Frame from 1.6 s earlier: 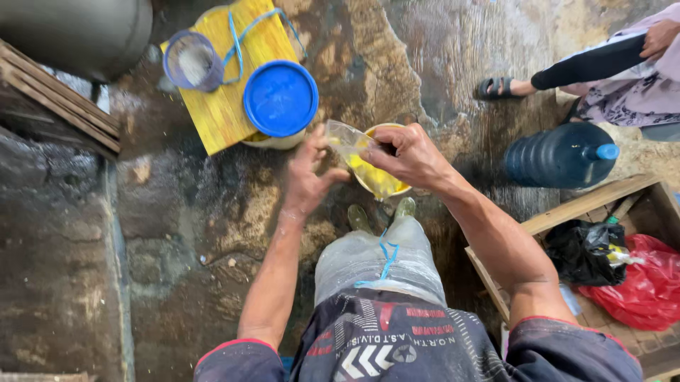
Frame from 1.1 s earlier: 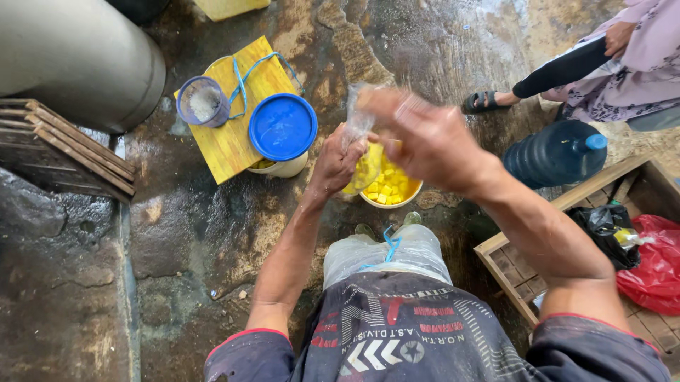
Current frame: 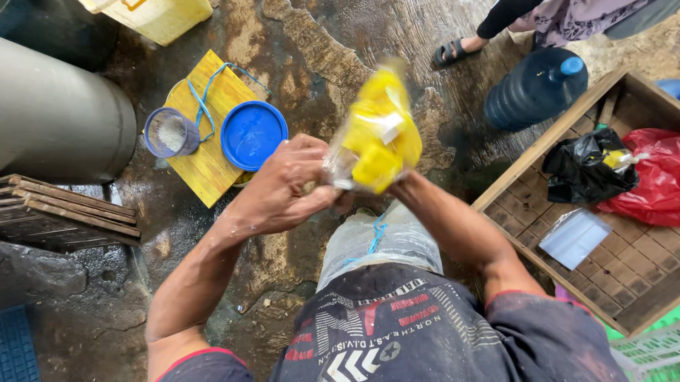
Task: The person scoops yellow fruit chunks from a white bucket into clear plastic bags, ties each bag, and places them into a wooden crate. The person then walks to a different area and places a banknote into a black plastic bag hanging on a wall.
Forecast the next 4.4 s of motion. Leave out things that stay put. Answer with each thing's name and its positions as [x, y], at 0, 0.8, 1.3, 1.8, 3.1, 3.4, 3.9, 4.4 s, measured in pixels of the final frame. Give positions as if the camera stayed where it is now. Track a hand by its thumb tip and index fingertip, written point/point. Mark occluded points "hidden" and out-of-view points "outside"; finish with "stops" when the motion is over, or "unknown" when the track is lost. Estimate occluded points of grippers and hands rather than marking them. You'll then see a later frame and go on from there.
clear plastic bag of yellow chunks: [377, 133] [462, 150] [606, 190] [658, 191] [602, 162] stops
clear plastic bag: hidden hidden hidden hidden [592, 224] [644, 225] outside [472, 138]
left hand: [331, 189]/[338, 182] [456, 147]/[449, 154] [602, 199]/[611, 197] outside [577, 135]/[575, 134] [583, 175]/[583, 167] [671, 175]/[659, 178] [425, 115]/[427, 121]
right hand: [335, 184]/[320, 173] [464, 154]/[467, 147] [609, 199]/[622, 197] outside [591, 232]/[595, 239] [652, 231]/[660, 237] outside [530, 146]/[530, 142]

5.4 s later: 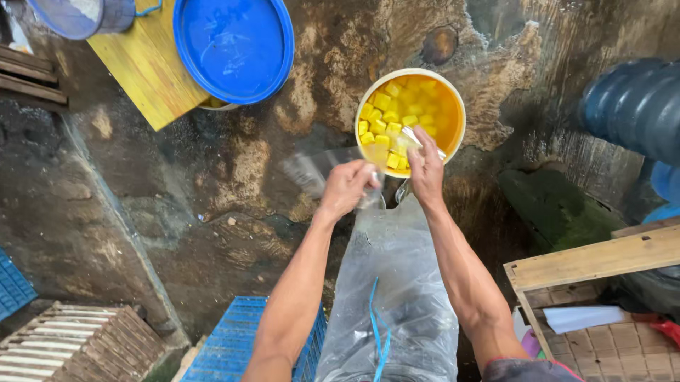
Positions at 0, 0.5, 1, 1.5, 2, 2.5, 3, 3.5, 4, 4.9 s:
clear plastic bag: [324, 172] [394, 173] [379, 176] [328, 154] [363, 164] [345, 174] [348, 168] [347, 160] [343, 151] [390, 129]
handful of yellow chunks: hidden hidden hidden hidden hidden hidden hidden hidden [400, 97] [412, 147]
left hand: [369, 164]/[374, 168] [396, 159]/[389, 160] [365, 197]/[367, 194] [325, 167]/[325, 164] [347, 167]/[348, 170] [353, 181]/[341, 181] [355, 175]/[346, 174] [354, 167]/[345, 166] [351, 157]/[341, 154] [400, 132]/[399, 131]
right hand: [406, 152]/[413, 131] [393, 180]/[408, 161] [392, 155]/[392, 159] [373, 142]/[375, 140] [382, 131]/[381, 124] [374, 106]/[394, 81] [371, 103]/[394, 80] [370, 111]/[388, 83] [399, 88]/[398, 86] [419, 133]/[406, 136]

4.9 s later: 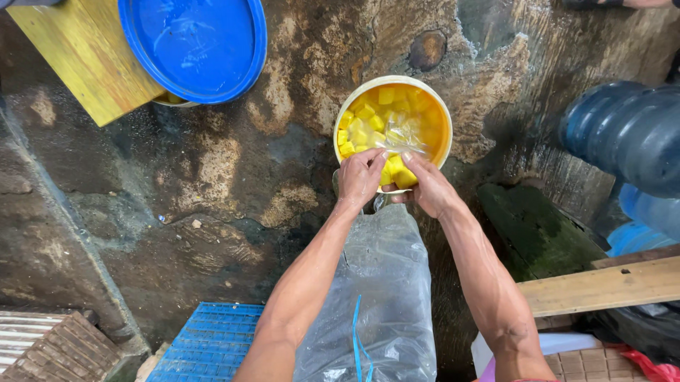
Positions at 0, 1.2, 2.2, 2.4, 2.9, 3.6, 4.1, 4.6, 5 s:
clear plastic bag: [374, 149] [355, 172] [352, 168] [352, 168] [362, 152] [399, 166] [357, 172] [348, 172] [346, 217]
handful of yellow chunks: hidden hidden hidden [369, 115] [390, 185] [407, 187] hidden hidden hidden
left hand: [386, 154]/[384, 151] [348, 182]/[353, 185] [343, 181]/[348, 182] [344, 179]/[348, 180] [366, 155]/[368, 154] [394, 173]/[392, 168] [361, 189]/[361, 185] [342, 183]/[347, 185] [309, 226]/[316, 223]
right hand: [407, 157]/[391, 156] [372, 132]/[381, 113] [353, 129]/[362, 104] [361, 124]/[369, 102] [397, 178]/[382, 162] [426, 174]/[408, 170] [380, 136]/[382, 122] [392, 171]/[398, 150] [370, 259]/[376, 237]

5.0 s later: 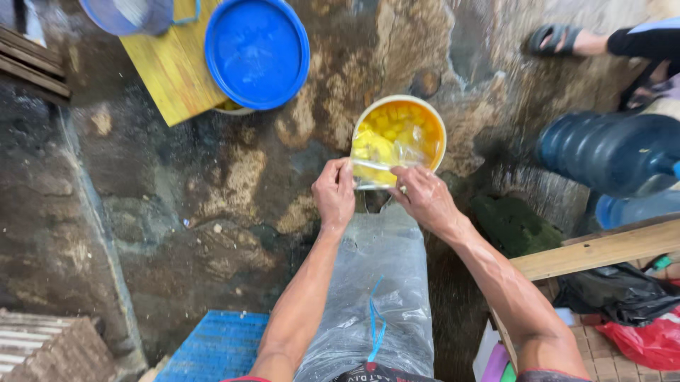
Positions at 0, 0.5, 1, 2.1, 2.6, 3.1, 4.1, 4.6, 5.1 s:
clear plastic bag: [374, 159] [357, 279] [370, 337] outside outside outside outside outside hidden
clear plastic bag: [414, 141] [414, 141] [414, 141] [414, 141] [414, 141] [414, 141] [414, 141] [414, 141] [410, 158]
left hand: [350, 164]/[354, 165] [380, 290]/[367, 237] [376, 291]/[387, 274] outside [622, 357]/[609, 356] outside [643, 313]/[644, 307] [343, 242]/[338, 238] [361, 241]/[360, 237]
right hand: [389, 191]/[394, 171] [344, 288]/[353, 269] [378, 365]/[361, 337] outside outside outside [670, 329]/outside [464, 225]/[465, 219] [425, 141]/[425, 132]

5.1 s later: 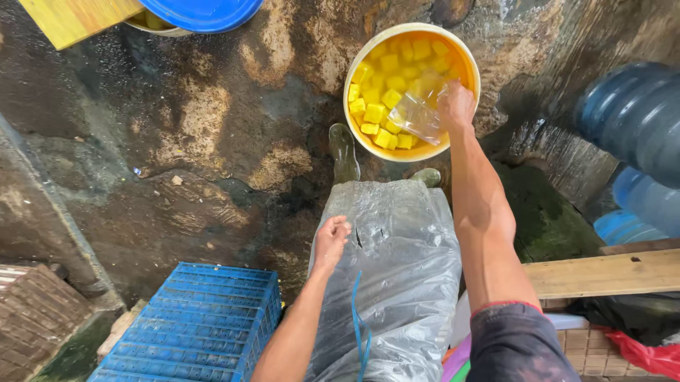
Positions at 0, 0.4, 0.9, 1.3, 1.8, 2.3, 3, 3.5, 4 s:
clear plastic bag: [421, 111] [404, 128] [343, 173] [339, 158] [356, 137] [410, 125] [413, 126] [380, 130] [373, 137]
handful of yellow chunks: hidden hidden hidden hidden [405, 84] [454, 139] hidden hidden hidden
left hand: [346, 222]/[346, 215] [388, 166]/[384, 164] [334, 186]/[334, 190] [345, 171]/[342, 171] [362, 146]/[358, 147] [423, 111]/[425, 116] [402, 124]/[400, 124] [353, 122]/[356, 127] [357, 137]/[360, 142]
right hand: [446, 89]/[448, 76] [389, 159]/[396, 161] [386, 159]/[384, 156] [388, 102]/[400, 65] [399, 90]/[410, 74] [467, 134]/[446, 116] [417, 150]/[431, 134] [409, 105]/[430, 76] [387, 97]/[399, 80]

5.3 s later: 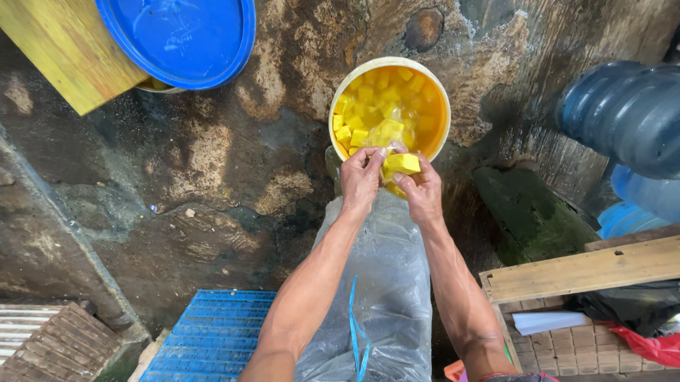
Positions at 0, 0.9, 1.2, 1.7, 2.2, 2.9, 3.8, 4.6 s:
clear plastic bag: [387, 140] [360, 162] [356, 163] [365, 193] outside outside outside outside
yellow chunk: hidden hidden [390, 116] [375, 226] hidden hidden hidden hidden
left hand: [383, 150]/[387, 152] [351, 187]/[354, 189] [349, 180]/[352, 182] [362, 205]/[367, 206] outside outside outside outside
right hand: [395, 176]/[399, 154] [382, 130]/[394, 103] [387, 123]/[397, 106] [381, 249]/[393, 231] outside outside outside outside

